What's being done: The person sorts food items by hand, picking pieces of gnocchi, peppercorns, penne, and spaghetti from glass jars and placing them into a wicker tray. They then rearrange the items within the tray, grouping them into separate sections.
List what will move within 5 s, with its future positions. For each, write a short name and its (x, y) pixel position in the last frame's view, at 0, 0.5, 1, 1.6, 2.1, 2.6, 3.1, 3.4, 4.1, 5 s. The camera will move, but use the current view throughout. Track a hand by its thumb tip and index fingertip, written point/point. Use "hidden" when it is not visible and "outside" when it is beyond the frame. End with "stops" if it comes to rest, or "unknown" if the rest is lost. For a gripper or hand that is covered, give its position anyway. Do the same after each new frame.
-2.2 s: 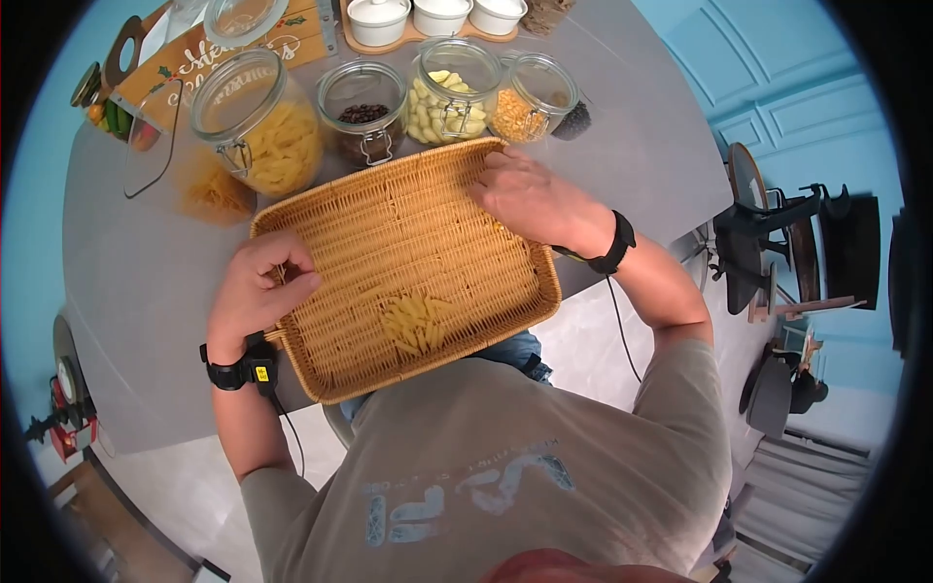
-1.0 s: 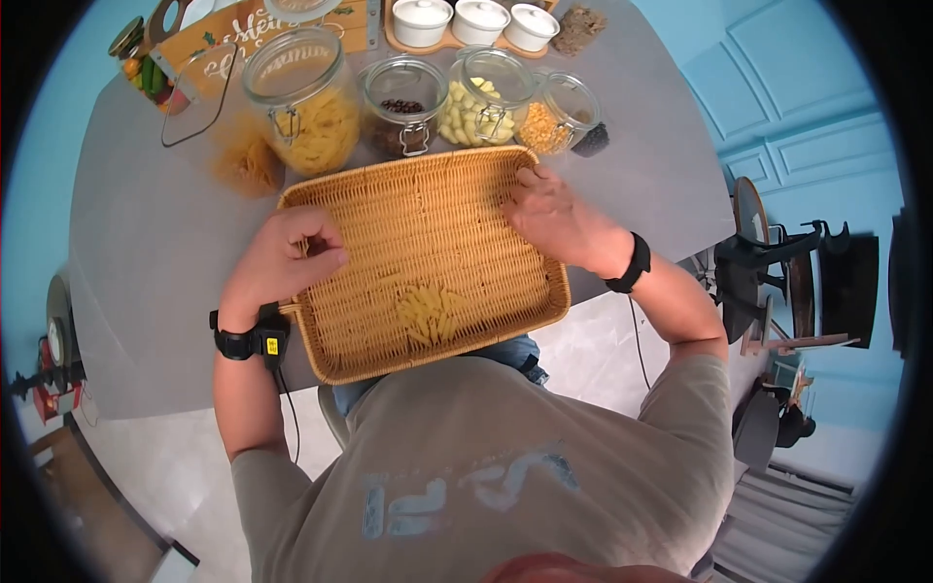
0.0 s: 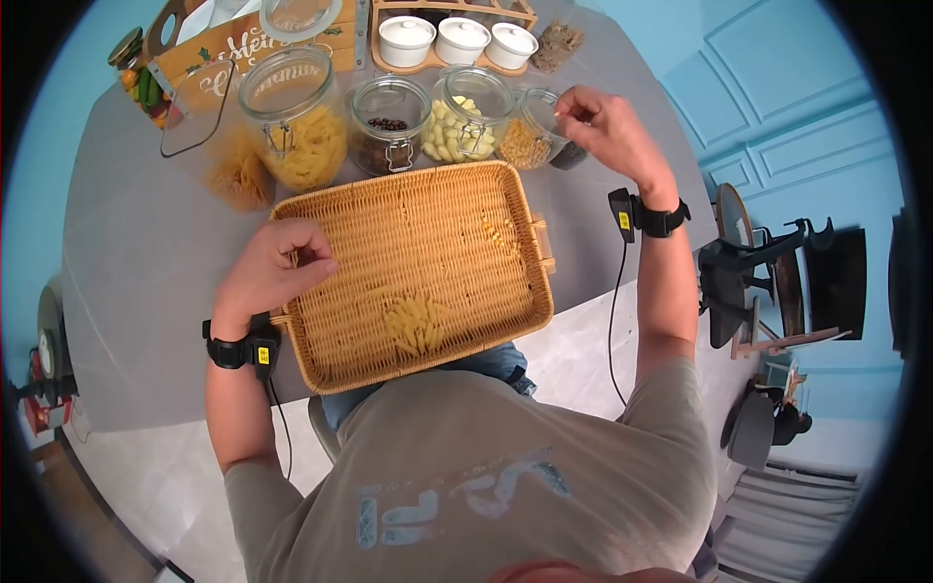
right hand: (562, 122)/(562, 115) (527, 199)/(522, 187) (495, 224)/(494, 216) (497, 221)/(492, 215) (576, 110)/(573, 103) (524, 194)/(524, 192) (506, 230)/(507, 232) (532, 174)/(526, 170) (510, 212)/(510, 203) (509, 220)/(503, 215)

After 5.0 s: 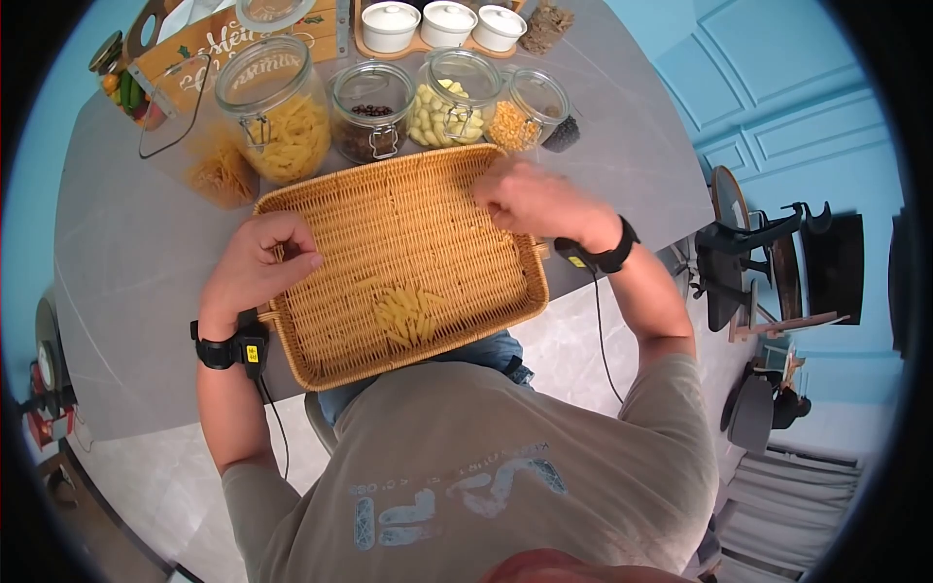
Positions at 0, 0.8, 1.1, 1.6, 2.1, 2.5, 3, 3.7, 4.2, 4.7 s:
right hand: (500, 204)/(493, 200) (509, 158)/(507, 146) (485, 220)/(480, 208) (489, 226)/(479, 221) (555, 93)/(556, 86) (503, 208)/(496, 201) (494, 226)/(485, 222) (498, 193)/(497, 187) (482, 228)/(480, 223) (560, 103)/(552, 90)

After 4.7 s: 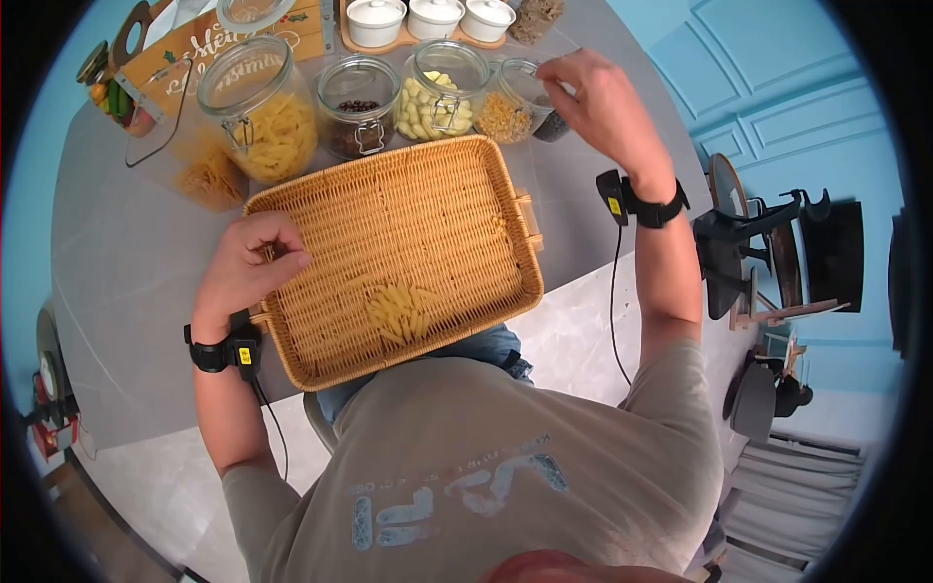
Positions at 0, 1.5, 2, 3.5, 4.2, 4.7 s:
right hand: (549, 91)/(540, 78) (546, 88)/(544, 81) (502, 218)/(499, 214) (497, 222)/(493, 211) (501, 231)/(503, 233) (497, 238)/(500, 240)

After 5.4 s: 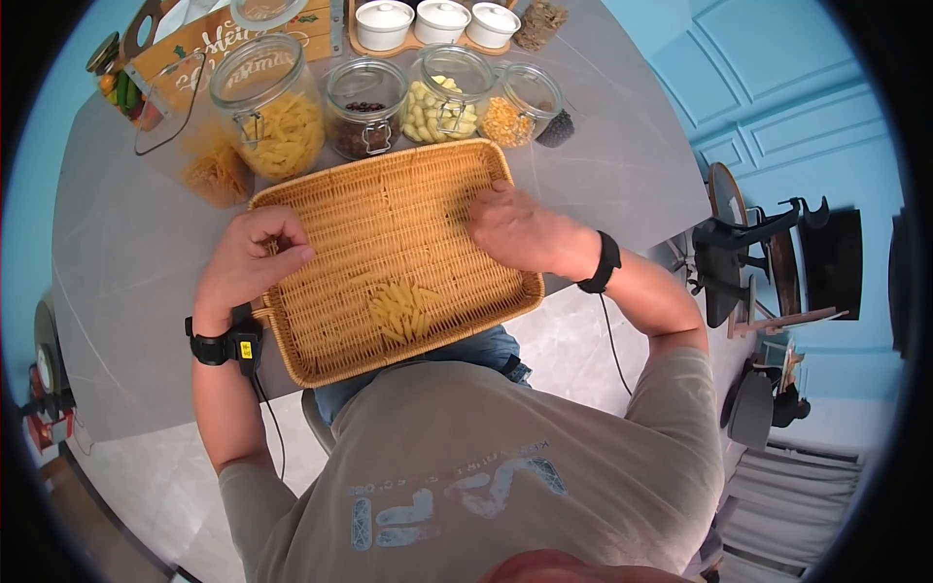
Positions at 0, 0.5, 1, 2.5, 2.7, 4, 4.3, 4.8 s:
right hand: (493, 236)/(494, 235) (551, 78)/(552, 73) (511, 216)/(511, 218) (517, 156)/(516, 148) (488, 238)/(480, 233) (545, 91)/(550, 83) (477, 211)/(474, 192) (434, 287)/(426, 273)

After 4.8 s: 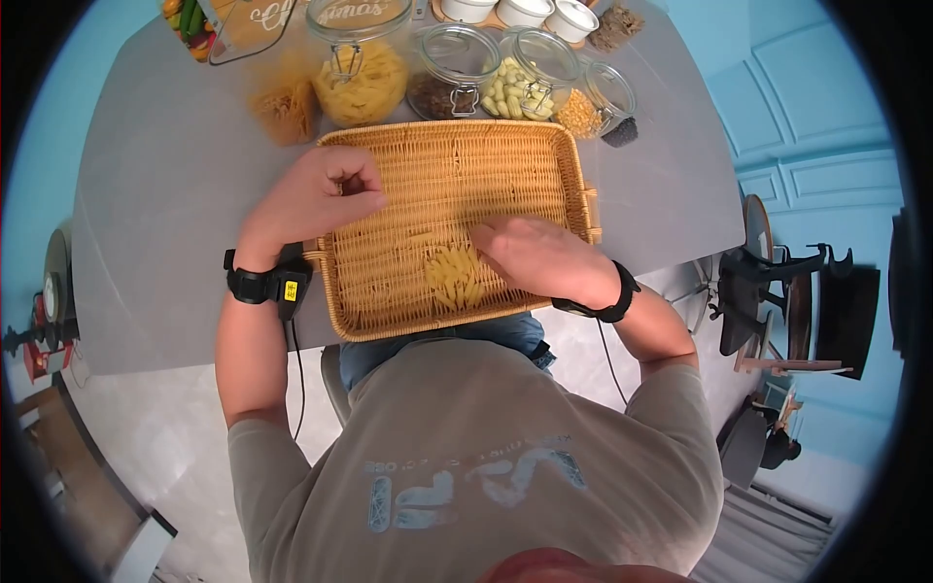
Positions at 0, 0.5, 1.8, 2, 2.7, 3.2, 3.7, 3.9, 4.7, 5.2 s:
left hand: (382, 200)/(365, 198) (382, 203)/(367, 200) (382, 203)/(375, 190) (417, 242)/(422, 215) (452, 268)/(460, 258) (460, 213)/(463, 203) (389, 15)/outside (469, 203)/(487, 177) (472, 248)/(482, 230) (378, 17)/outside
right hand: (497, 256)/(491, 242) (492, 252)/(484, 237) (507, 100)/(519, 112) (499, 153)/(515, 169) (506, 158)/(522, 175) stops

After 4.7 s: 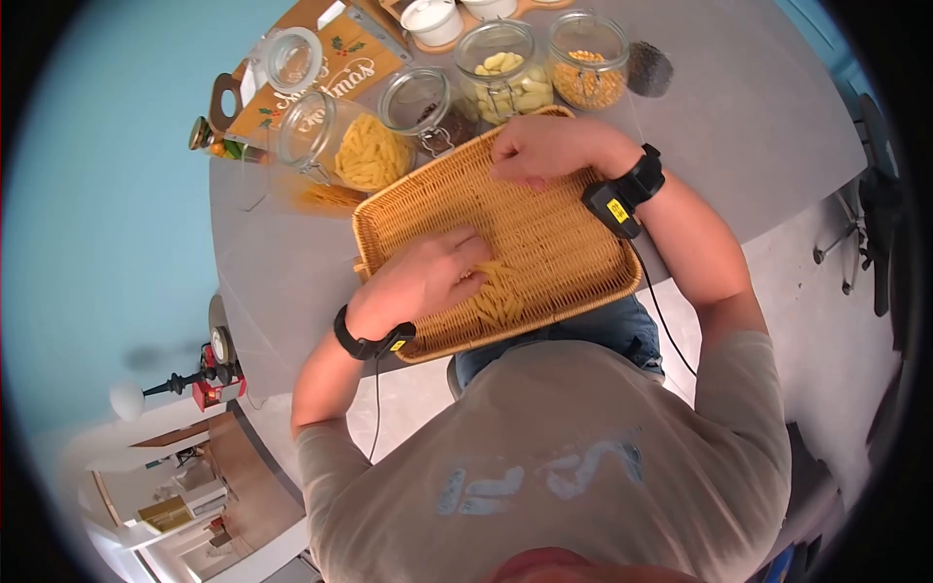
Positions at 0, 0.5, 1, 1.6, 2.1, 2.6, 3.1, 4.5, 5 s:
small bunch of penne: (497, 293) (497, 293) (497, 293) (497, 293) (497, 293) (497, 293) (497, 293) (497, 293) (475, 293)
left hand: (476, 276)/(482, 256) (284, 156)/(271, 136) (464, 275)/(478, 258) (499, 277)/(505, 266) (293, 149)/(284, 125) (472, 290)/(478, 269) (491, 280)/(488, 269) (452, 275)/(463, 253) (461, 294)/(460, 280)

